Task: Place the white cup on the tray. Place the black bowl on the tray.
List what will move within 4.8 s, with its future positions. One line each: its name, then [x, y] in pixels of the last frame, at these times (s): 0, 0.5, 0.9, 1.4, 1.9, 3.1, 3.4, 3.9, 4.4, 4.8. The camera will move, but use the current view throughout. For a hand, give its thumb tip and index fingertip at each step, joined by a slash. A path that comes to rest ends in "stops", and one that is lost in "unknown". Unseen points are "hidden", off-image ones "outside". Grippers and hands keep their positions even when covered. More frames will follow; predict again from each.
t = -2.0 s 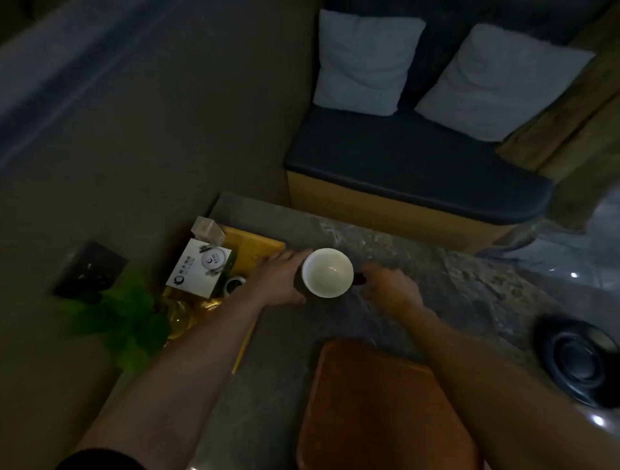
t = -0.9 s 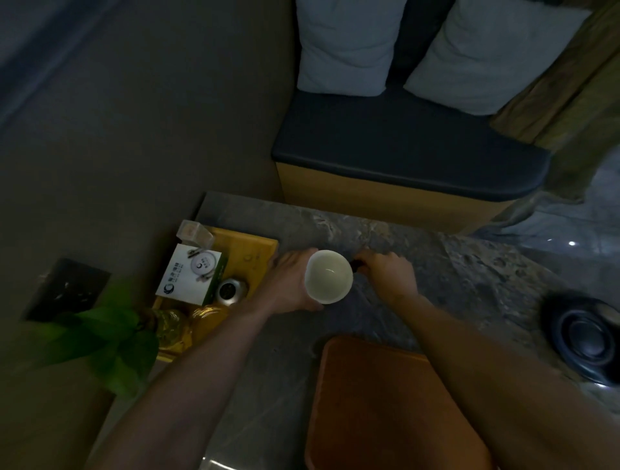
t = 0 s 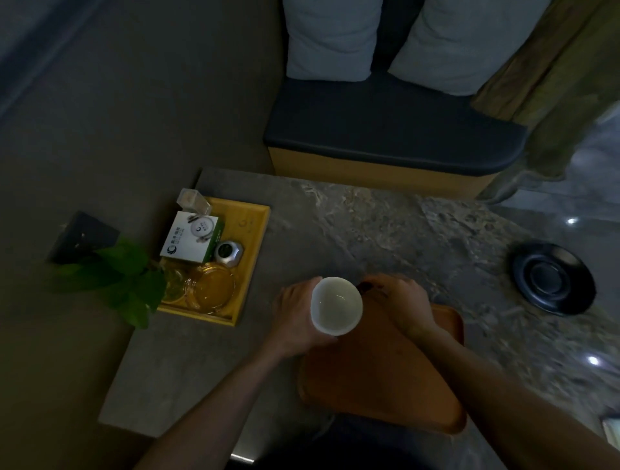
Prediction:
left hand: [346, 339]/[329, 281] [341, 337]/[325, 276] [337, 333]/[316, 269] [328, 339]/[304, 310] [389, 419]/[381, 381] [485, 344]/[481, 319] [480, 314]/[470, 283] [510, 288]/[508, 247] [529, 302]/[517, 243] [529, 305]/[514, 245]
right hand: [370, 289]/[362, 282] [371, 293]/[362, 283] [366, 293]/[365, 281] [388, 345]/[392, 331] [511, 438]/[507, 424] [618, 413]/[610, 391] [601, 364]/[601, 342] [588, 308]/[599, 277] [571, 316]/[595, 265] [563, 311]/[594, 266]

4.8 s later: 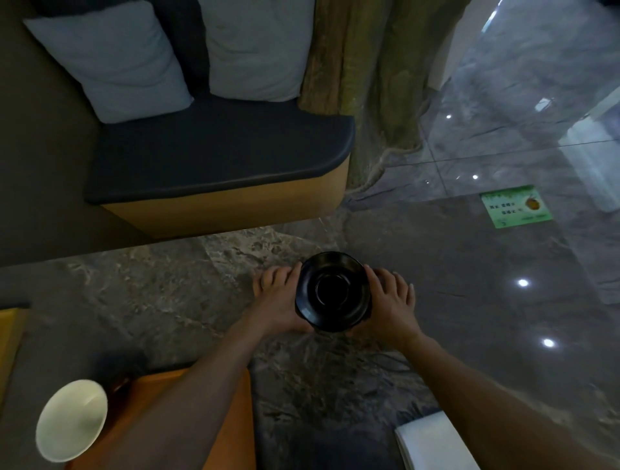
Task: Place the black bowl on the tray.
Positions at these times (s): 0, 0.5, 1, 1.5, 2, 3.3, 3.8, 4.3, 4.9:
shallow black bowl: [332, 292] [333, 306] [307, 361] [250, 424] [203, 458] [203, 428] [207, 423] stops
left hand: [316, 328]/[300, 263] [319, 347]/[298, 277] [305, 417]/[256, 328] outside/[195, 394] outside/[159, 418] outside/[167, 391] outside/[164, 393] outside/[175, 451] outside
right hand: [341, 325]/[367, 264] [342, 344]/[365, 274] [325, 409]/[334, 306] outside/[281, 354] outside/[245, 391] outside/[243, 381] [216, 464]/[249, 379] outside/[260, 435] outside

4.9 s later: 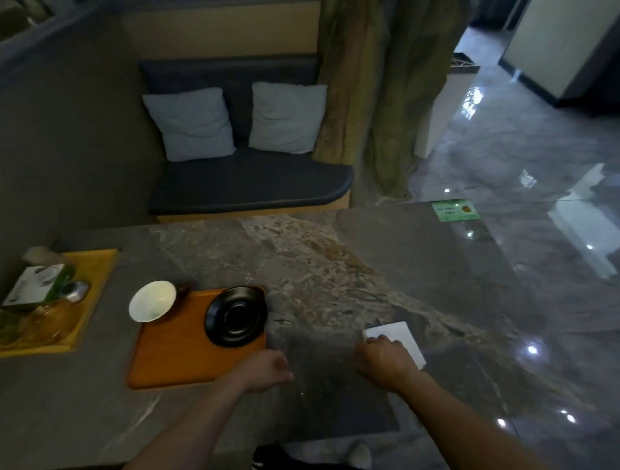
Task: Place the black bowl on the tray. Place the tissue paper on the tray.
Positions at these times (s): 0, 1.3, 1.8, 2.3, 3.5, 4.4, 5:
folded white tissue paper: [399, 342] [390, 349] [394, 354] [403, 356] [202, 363] [141, 364] [156, 355]
left hand: [293, 375]/[286, 368] [376, 346]/[367, 329] [374, 349]/[372, 335] [381, 348]/[375, 336] [179, 356]/[179, 344] [127, 355]/[124, 344] [148, 362]/[139, 335]
right hand: [357, 359]/[359, 350] [405, 356]/[398, 316] [403, 356]/[408, 328] [421, 348]/[427, 338] [228, 341]/[230, 324] [161, 369]/[173, 333] [169, 365]/[188, 330]

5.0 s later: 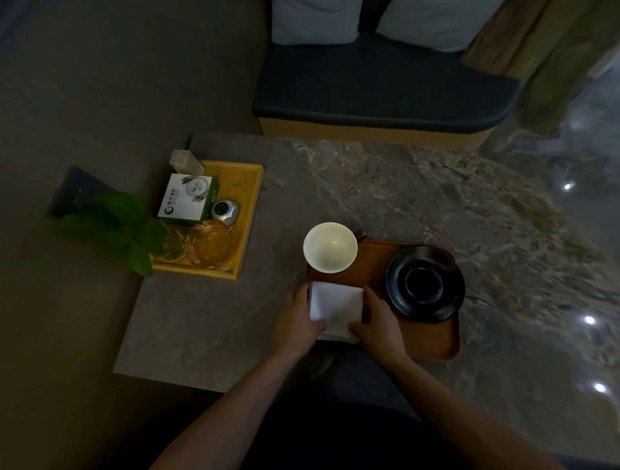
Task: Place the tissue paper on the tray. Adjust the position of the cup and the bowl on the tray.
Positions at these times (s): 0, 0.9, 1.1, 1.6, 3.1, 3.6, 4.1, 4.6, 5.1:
white cup with dark handle: [330, 248] [330, 248] [330, 248] [330, 248] [334, 249] [336, 248] [342, 254] stops
left hand: [327, 316]/[309, 281] [325, 322]/[308, 285] [325, 321]/[308, 284] [315, 283]/[299, 245] [332, 279]/[314, 228] [329, 275]/[317, 224] [333, 281]/[324, 229] stops
right hand: [351, 325]/[364, 286] [343, 328]/[363, 283] [346, 327]/[363, 281] [360, 275]/[367, 232] [381, 255]/[377, 241] [376, 255]/[370, 248] [382, 263]/[377, 255] stops

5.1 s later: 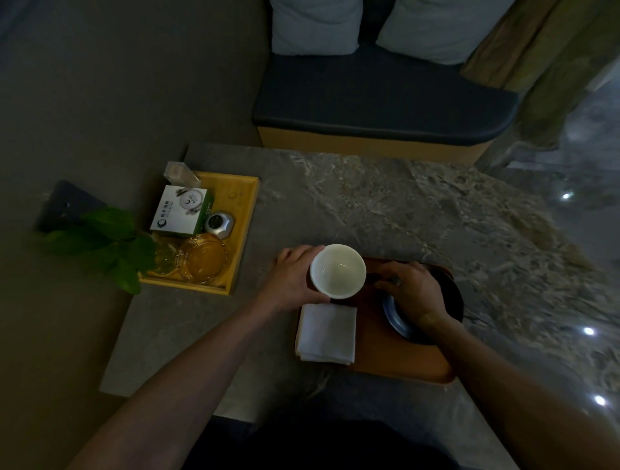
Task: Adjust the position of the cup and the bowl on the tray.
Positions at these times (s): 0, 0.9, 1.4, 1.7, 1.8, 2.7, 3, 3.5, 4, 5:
shallow black bowl: [418, 314] [418, 314] [418, 314] [418, 314] [418, 314] [426, 303] [426, 307] [422, 314] [416, 323] [410, 318]
left hand: [328, 299]/[320, 244] [325, 319]/[309, 296] [369, 341]/[361, 318] [382, 335]/[370, 313] [389, 334]/[378, 304] [408, 334]/[380, 286] [405, 335]/[380, 287] [399, 342]/[376, 293] [392, 349]/[370, 298] [385, 345]/[365, 293]
right hand: [379, 280]/[376, 271] [395, 321]/[403, 303] [449, 348]/[446, 332] [465, 350]/[465, 328] [463, 347]/[464, 317] [441, 341]/[461, 284] [443, 344]/[464, 289] [442, 349]/[462, 297] [444, 358]/[461, 310] [434, 353]/[453, 299]

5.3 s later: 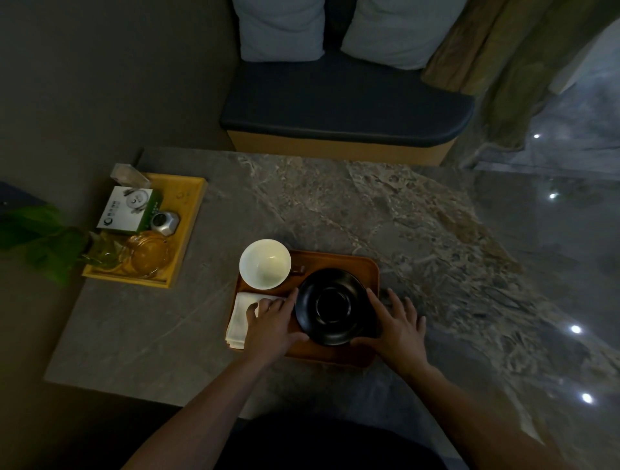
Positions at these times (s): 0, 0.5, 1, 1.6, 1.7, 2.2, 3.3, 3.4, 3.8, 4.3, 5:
left hand: [308, 331]/[294, 284] [308, 330]/[293, 284] [308, 330]/[292, 284] [308, 332]/[292, 285] [307, 332]/[292, 285] [307, 331]/[292, 285] [238, 344]/[246, 322] [229, 342]/[238, 318] [220, 341]/[233, 306] [235, 346]/[247, 305] [239, 342]/[248, 305]
right hand: [351, 338]/[371, 288] [351, 337]/[370, 286] [351, 337]/[371, 286] [351, 338]/[370, 288] [351, 338]/[371, 289] [351, 339]/[370, 290] [300, 350]/[311, 330] [291, 352]/[300, 330] [264, 353]/[271, 308] [268, 349]/[272, 301] [270, 343]/[272, 300]

